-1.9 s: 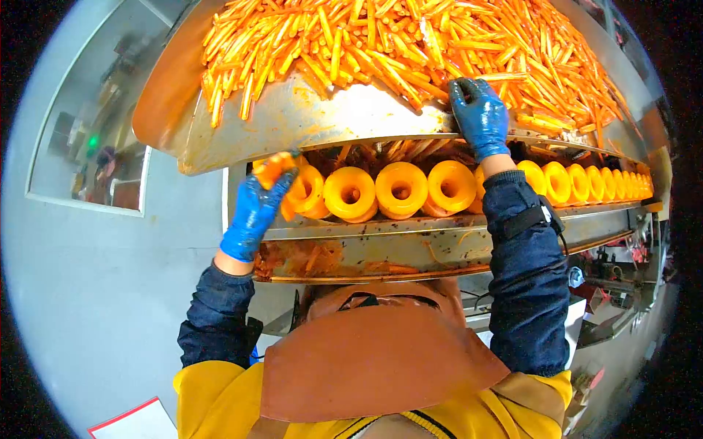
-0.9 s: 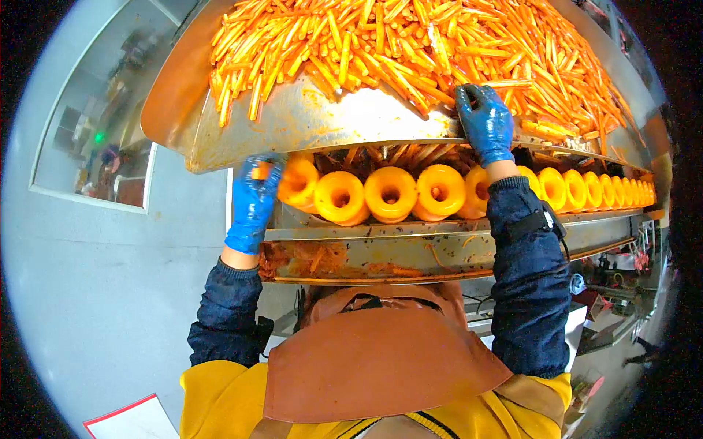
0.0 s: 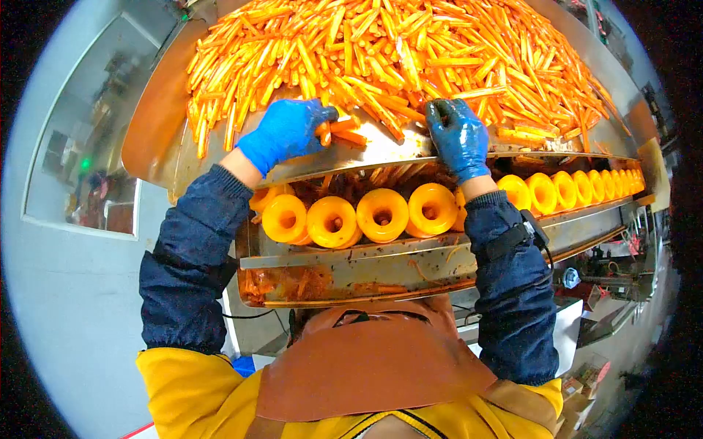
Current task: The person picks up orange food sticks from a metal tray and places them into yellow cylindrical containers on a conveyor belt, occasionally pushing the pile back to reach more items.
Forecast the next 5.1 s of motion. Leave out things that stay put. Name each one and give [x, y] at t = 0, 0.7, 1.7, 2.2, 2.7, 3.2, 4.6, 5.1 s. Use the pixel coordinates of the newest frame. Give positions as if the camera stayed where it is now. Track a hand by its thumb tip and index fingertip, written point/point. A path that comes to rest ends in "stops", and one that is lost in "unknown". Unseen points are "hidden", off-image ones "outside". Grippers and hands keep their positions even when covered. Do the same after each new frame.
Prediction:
bunch of orange food sticks: [332, 128] [261, 197] [298, 219] [288, 222] [267, 219] [336, 197] hidden hidden
dark orange food stick: [349, 137] [319, 145] stops
bunch of orange food sticks: hidden hidden hidden hidden hidden hidden [304, 144] [277, 166]
bunch of orange food sticks: hidden hidden hidden hidden hidden hidden [407, 78] [428, 181]
left hand: [319, 139]/[335, 122] [251, 184]/[265, 166] [281, 213]/[293, 201] [290, 227]/[282, 207] [259, 208]/[256, 191] [359, 196]/[354, 177] [301, 140]/[304, 128] [283, 163]/[278, 153]
right hand: [431, 108]/[435, 107] [412, 112]/[417, 103] [318, 245]/[312, 218] [308, 232]/[314, 202] [353, 192]/[360, 182] [345, 247]/[350, 223] [407, 107]/[420, 97] [401, 197]/[406, 191]

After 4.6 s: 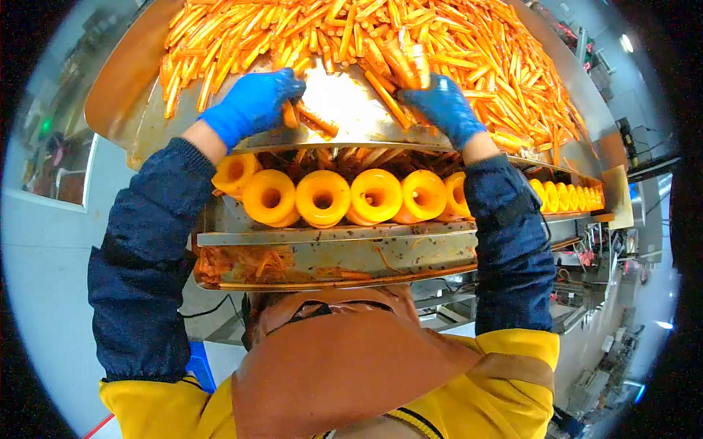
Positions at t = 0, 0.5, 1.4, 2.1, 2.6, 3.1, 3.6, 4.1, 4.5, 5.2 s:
dark orange food stick: [316, 120] [316, 120] [316, 120] [316, 120] [316, 120] [316, 120] [316, 120] [316, 120] [316, 120] [287, 107]
bunch of orange food sticks: [289, 112] [258, 131] [259, 127] [259, 128] [260, 128] [260, 129] [304, 154] [417, 193] [398, 186] hidden
bunch of orange food sticks: [409, 66] [417, 167] [447, 178] [400, 183] [495, 189] [460, 182] hidden hidden hidden hidden
left hand: [286, 107]/[292, 96] [264, 129]/[262, 117] [266, 131]/[262, 120] [267, 129]/[265, 120] [265, 128]/[264, 118] [265, 129]/[264, 118] [315, 171]/[310, 157] [320, 188]/[328, 174] [271, 126]/[275, 108] [227, 118]/[227, 108]
right hand: [404, 92]/[415, 86] [388, 179]/[393, 174] [425, 182]/[428, 178] [401, 187]/[416, 179] [478, 179]/[479, 178] [437, 172]/[433, 162] [371, 179]/[363, 168] [422, 173]/[418, 159] [415, 153]/[416, 132] [293, 115]/[301, 104]

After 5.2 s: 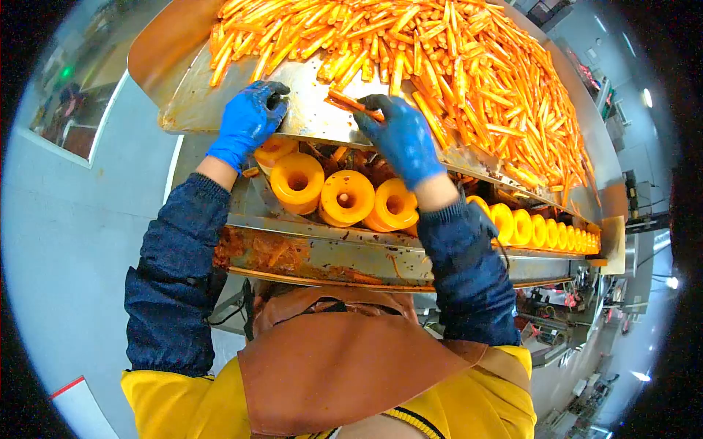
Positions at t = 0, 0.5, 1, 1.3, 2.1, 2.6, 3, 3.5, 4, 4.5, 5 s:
dark orange food stick: [355, 105] [343, 161] hidden hidden hidden hidden hidden hidden hidden hidden hidden
large pile of orange food sticks: [417, 57] [417, 57] [400, 46] [397, 51] [411, 73] [413, 86] stops
orange food stick: hidden hidden hidden hidden [428, 159] [433, 197] [388, 192] hidden hidden hidden hidden
orange food stick: hidden hidden hidden hidden [463, 158] [492, 166] [456, 205] hidden hidden hidden hidden
bunch of orange food sticks: hidden hidden hidden hidden hidden hidden hidden hidden [418, 96] [372, 172] [355, 192]
left hand: [285, 101]/[285, 91] [285, 103]/[281, 92] [306, 20]/[299, 6] [366, 26]/[352, 13] [307, 93]/[314, 64] [424, 178]/[445, 168] [381, 167]/[376, 157] [403, 136]/[433, 130] [424, 94]/[431, 90] [380, 192]/[377, 174] [361, 207]/[369, 181]
right hand: [360, 115]/[366, 107] [331, 178]/[336, 160] [508, 78]/[509, 78] [440, 35]/[448, 36] [477, 125]/[478, 122] [485, 156]/[488, 151] [460, 193]/[466, 180] [465, 138]/[476, 127] [495, 132]/[488, 129] [435, 187]/[440, 176] [493, 159]/[494, 157]

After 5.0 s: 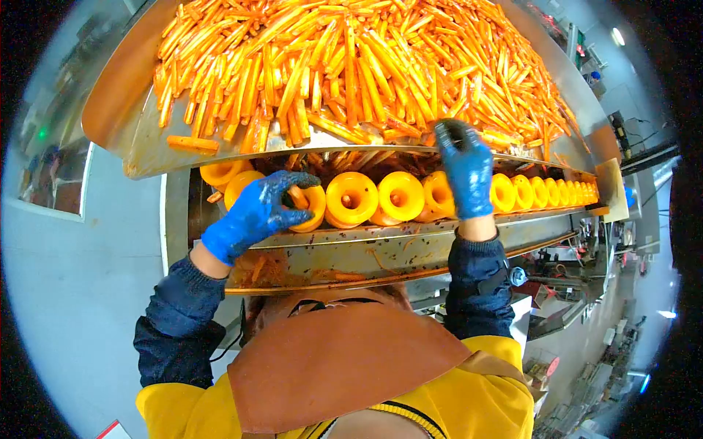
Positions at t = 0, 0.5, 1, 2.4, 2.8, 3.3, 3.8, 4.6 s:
orange food stick: hidden hidden hidden [353, 273] [364, 260] [410, 202] hidden hidden
left hand: [307, 211]/[310, 184] [229, 126]/[228, 107] [226, 124]/[226, 108] [226, 123]/[224, 110] [227, 123]/[226, 110] [229, 122]/[227, 108] [333, 95]/[321, 53] [252, 95]/[265, 81]
right hand: [439, 129]/[442, 126] [459, 78]/[468, 74] [450, 66]/[458, 66] [374, 250]/[375, 239] [370, 269]/[370, 259] [410, 200]/[422, 179] [398, 88]/[416, 85] [480, 175]/[479, 164]

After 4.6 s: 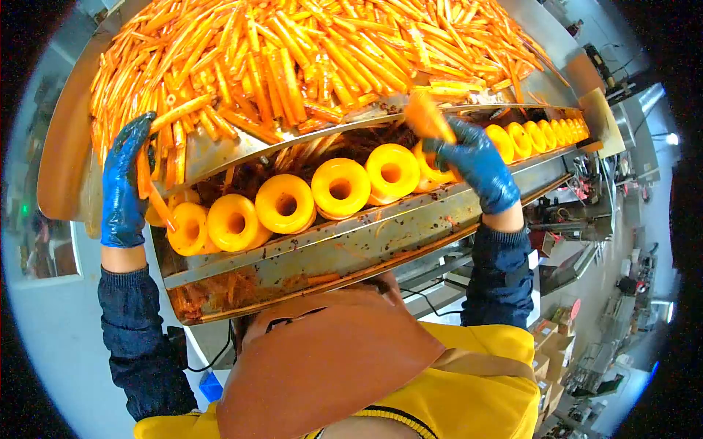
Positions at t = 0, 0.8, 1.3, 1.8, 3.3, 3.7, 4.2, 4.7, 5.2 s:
bunch of orange food sticks: [154, 154] [195, 197] [271, 200] [335, 205] hidden hidden hidden hidden hidden
bunch of orange food sticks: [429, 121] [442, 137] hidden hidden hidden hidden hidden hidden hidden
bunch of orange food sticks: hidden hidden hidden hidden [385, 80] [330, 15] [228, 162] [231, 177] [222, 171]
bunch of orange food sticks: hidden hidden hidden hidden [443, 78] [491, 85] [372, 178] hidden hidden
left hand: [139, 141]/[152, 119] [182, 176]/[188, 158] [281, 196]/[282, 174] [360, 214]/[372, 202] [365, 61]/[394, 55] [342, 20]/[337, 9] [245, 165]/[242, 152] [255, 184]/[255, 174] [252, 186]/[258, 169]
right hand: [428, 141]/[426, 126] [454, 152]/[447, 131] [359, 186]/[364, 147] [394, 174]/[400, 155] [450, 79]/[441, 65] [493, 77]/[491, 64] [361, 169]/[372, 146] [452, 72]/[456, 66] [405, 64]/[408, 53]

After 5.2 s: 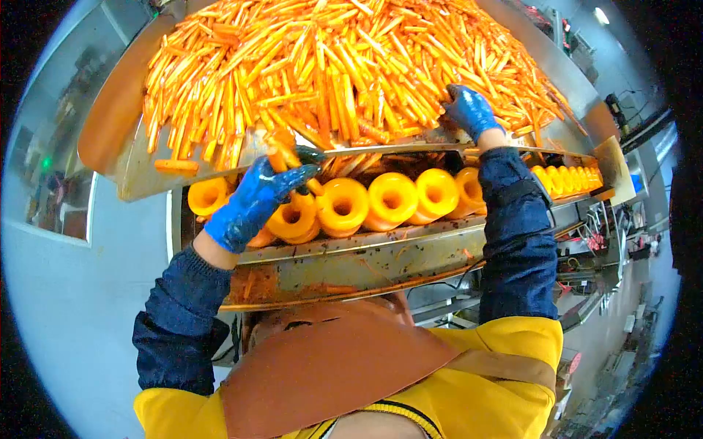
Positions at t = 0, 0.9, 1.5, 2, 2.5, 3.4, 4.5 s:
bunch of orange food sticks: [286, 159] [256, 178] [234, 183] [281, 178] hidden hidden hidden
bunch of orange food sticks: [448, 108] [351, 188] [352, 177] hidden hidden hidden hidden
bunch of orange food sticks: hidden hidden hidden hidden [364, 100] [341, 185] hidden
left hand: [311, 177]/[316, 166] [284, 188]/[289, 177] [270, 190]/[272, 172] [310, 198]/[319, 186] [212, 145]/[214, 131] [208, 142]/[204, 132] [208, 141]/[205, 134]
right hand: [444, 103]/[447, 93] [341, 196]/[360, 170] [346, 178]/[349, 170] [363, 102]/[373, 101] [360, 73]/[360, 77] [326, 172]/[337, 138] [330, 114]/[339, 96]

